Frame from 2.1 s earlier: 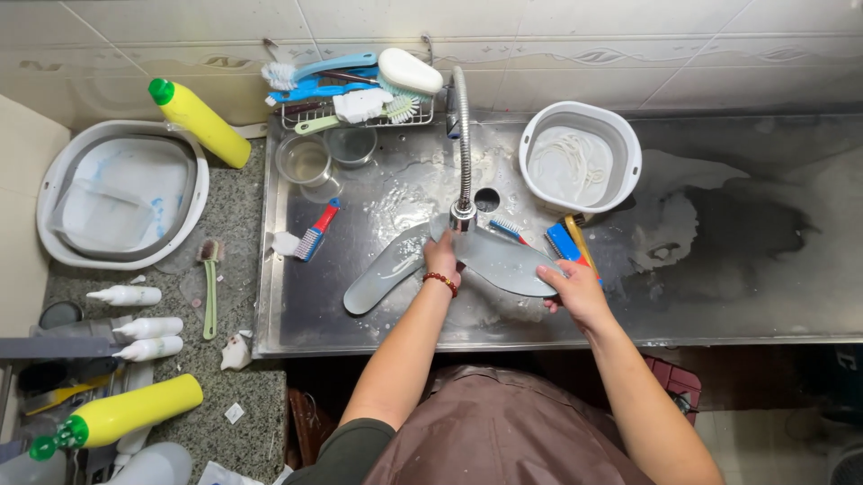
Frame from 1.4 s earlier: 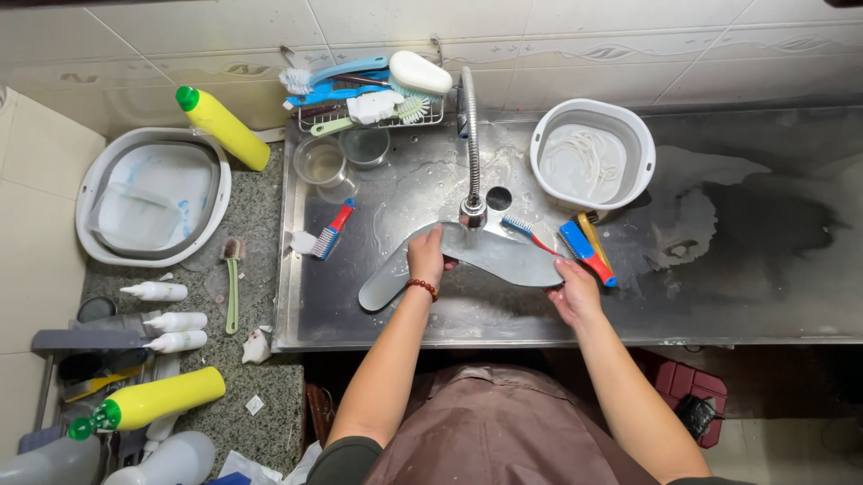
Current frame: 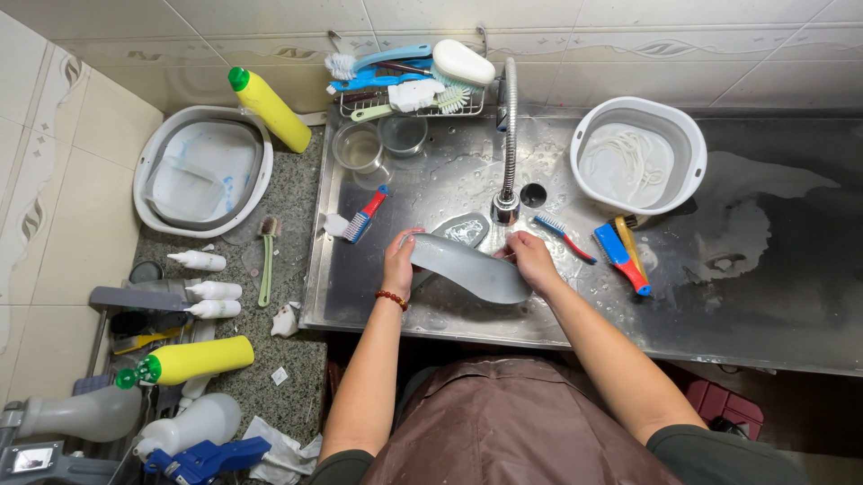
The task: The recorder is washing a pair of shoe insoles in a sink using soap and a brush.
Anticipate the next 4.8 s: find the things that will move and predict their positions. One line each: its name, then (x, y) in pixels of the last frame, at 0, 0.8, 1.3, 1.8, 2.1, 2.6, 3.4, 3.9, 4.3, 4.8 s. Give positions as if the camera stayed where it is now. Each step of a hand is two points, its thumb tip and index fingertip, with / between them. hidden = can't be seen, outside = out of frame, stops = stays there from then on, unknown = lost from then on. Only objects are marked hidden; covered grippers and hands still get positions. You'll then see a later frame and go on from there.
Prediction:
gray insole with blue underside: (467, 267) (475, 265) (478, 259) (537, 254) (563, 243) (525, 219) (502, 233) (492, 237) (488, 239) (506, 276)
left hand: (413, 236)/(425, 231) (420, 232)/(431, 226) (425, 231)/(434, 226) (472, 233)/(481, 235) (502, 241)/(505, 235) (495, 262)/(487, 244) (492, 235)/(500, 225) (472, 219)/(505, 216) (477, 219)/(504, 218) (482, 232)/(506, 225)
right hand: (509, 236)/(503, 247) (500, 248)/(495, 251) (498, 252)/(498, 252) (571, 259)/(577, 257) (617, 233)/(612, 225) (505, 245)/(504, 230) (505, 251)/(499, 249) (497, 248)/(511, 226) (487, 239)/(483, 217) (482, 223)/(480, 208)

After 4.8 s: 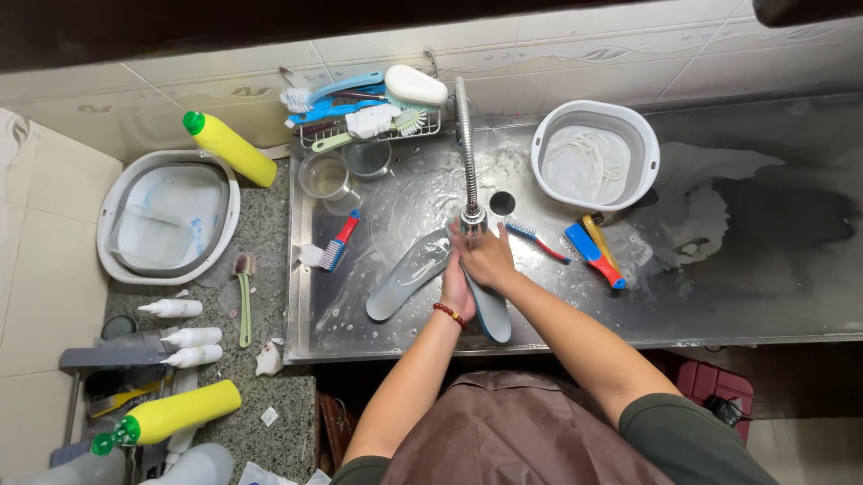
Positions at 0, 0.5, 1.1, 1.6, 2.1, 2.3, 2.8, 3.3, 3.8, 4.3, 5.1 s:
gray insole with blue underside: (483, 287) (478, 275) (465, 241) (509, 252) (493, 252) (488, 253) (495, 254) (476, 250) (458, 250) (460, 247) (518, 240)
left hand: (454, 246)/(477, 237) (463, 250)/(473, 248) (465, 236)/(463, 225) (464, 235)/(463, 229) (438, 233)/(433, 225) (429, 233)/(428, 229) (430, 240)/(430, 242) (418, 242)/(412, 232) (391, 243)/(397, 242) (390, 245)/(392, 249) (447, 244)/(451, 241)
right hand: (453, 238)/(449, 224) (473, 216)/(469, 222) (480, 270)/(477, 262) (556, 268)/(554, 263) (548, 265)/(544, 255) (548, 259)/(542, 249) (557, 257)/(550, 247) (535, 259)/(531, 248) (515, 243)/(512, 244) (524, 239)/(518, 234) (588, 229)/(582, 224)

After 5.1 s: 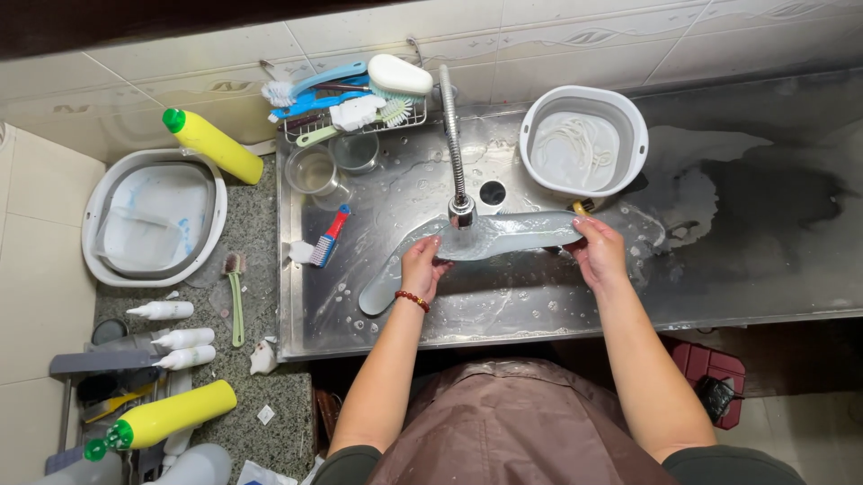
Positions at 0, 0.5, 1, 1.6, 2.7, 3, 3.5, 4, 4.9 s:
gray insole with blue underside: (508, 233) (467, 241) (469, 242) (525, 240) (466, 255) (448, 232) (474, 227) (475, 236) (485, 247)
left hand: (437, 239)/(442, 236) (398, 231)/(406, 231) (423, 243)/(408, 227) (465, 232)/(463, 230) (454, 234)/(470, 229) (445, 221)/(471, 215) (451, 217)/(476, 213) (451, 219)/(465, 214) (476, 237)/(472, 222)
right hand: (579, 221)/(573, 215) (528, 243)/(524, 235) (543, 233)/(539, 225) (595, 227)/(598, 211) (474, 221)/(480, 217) (451, 254)/(456, 229) (473, 260)/(488, 232) (495, 259)/(488, 268) (492, 255)/(486, 256)

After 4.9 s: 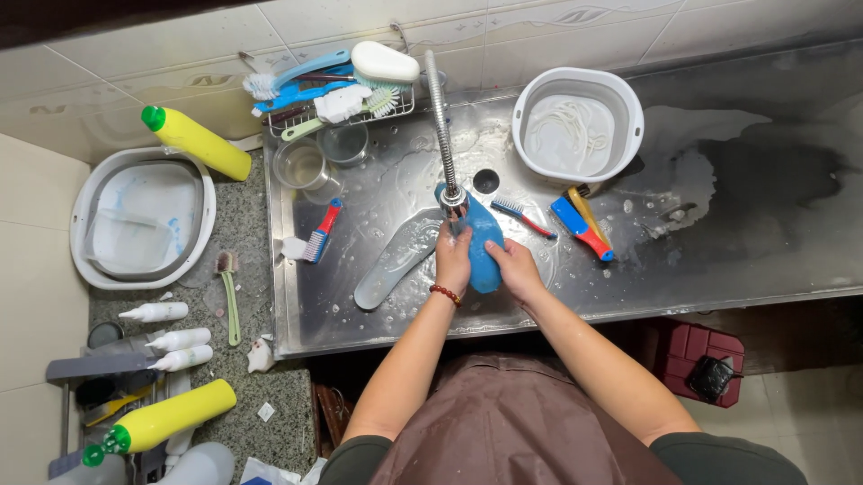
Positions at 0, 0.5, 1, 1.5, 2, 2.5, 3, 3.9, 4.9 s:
gray insole with blue underside: (479, 238) (477, 253) (501, 251) (514, 250) (509, 251) (495, 248) (464, 246) (478, 234) (474, 238)
left hand: (469, 229)/(465, 214) (480, 229)/(458, 216) (454, 210)/(458, 212) (470, 233)/(467, 212) (444, 217)/(452, 220) (457, 236)/(455, 233) (454, 247)/(453, 246) (469, 243)/(470, 236) (466, 231)/(465, 243)
right hand: (486, 246)/(480, 248) (490, 273)/(485, 259) (529, 271)/(523, 260) (545, 251)/(536, 244) (543, 257)/(542, 240) (530, 246)/(529, 233) (490, 222)/(488, 207) (479, 217)/(482, 196) (475, 226)/(481, 205)

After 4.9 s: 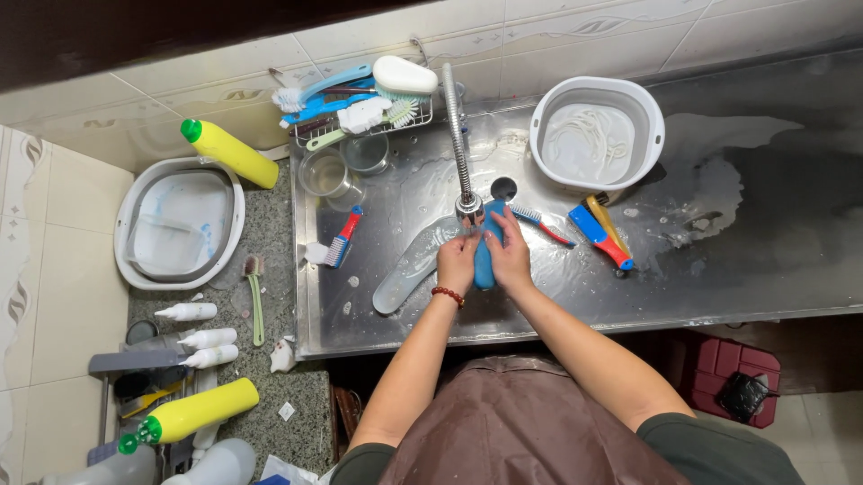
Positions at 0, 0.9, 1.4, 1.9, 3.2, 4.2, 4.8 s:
gray insole with blue underside: (487, 245) (490, 241) (485, 249) (498, 244) (423, 244) (529, 235) (497, 228)
left hand: (479, 239)/(478, 250) (487, 244)/(486, 249) (480, 230)/(479, 230) (479, 218)/(477, 213) (384, 237)/(382, 230) (459, 231)/(470, 221) (425, 218)/(440, 208)
right hand: (488, 233)/(494, 213) (493, 225)/(501, 202) (486, 240)/(497, 209) (507, 266)/(501, 249) (480, 221)/(477, 224) (597, 203)/(605, 189) (563, 229)/(561, 217)

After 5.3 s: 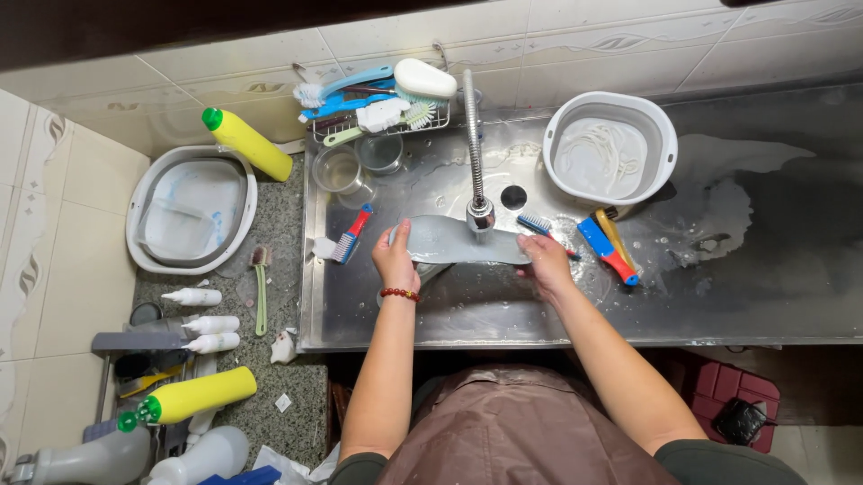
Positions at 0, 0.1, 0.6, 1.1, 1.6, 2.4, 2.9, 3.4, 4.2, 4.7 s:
gray insole with blue underside: (465, 242) (462, 244) (514, 235) (545, 231) (517, 236) (450, 239) (495, 239) (534, 243) (443, 248) (388, 237)
left hand: (407, 225)/(406, 224) (400, 224)/(402, 226) (444, 235)/(455, 235) (473, 237)/(475, 239) (446, 230)/(448, 226) (416, 234)/(428, 219) (456, 238)/(454, 235) (465, 229)/(473, 226) (444, 250)/(453, 242) (402, 246)/(399, 245)
right hand: (522, 238)/(518, 238) (523, 237)/(518, 237) (582, 215)/(578, 209) (618, 212)/(616, 202) (588, 226)/(585, 216) (495, 227)/(492, 231) (545, 233)/(544, 228) (588, 242)/(586, 234) (500, 247)/(490, 237) (482, 175)/(476, 145)

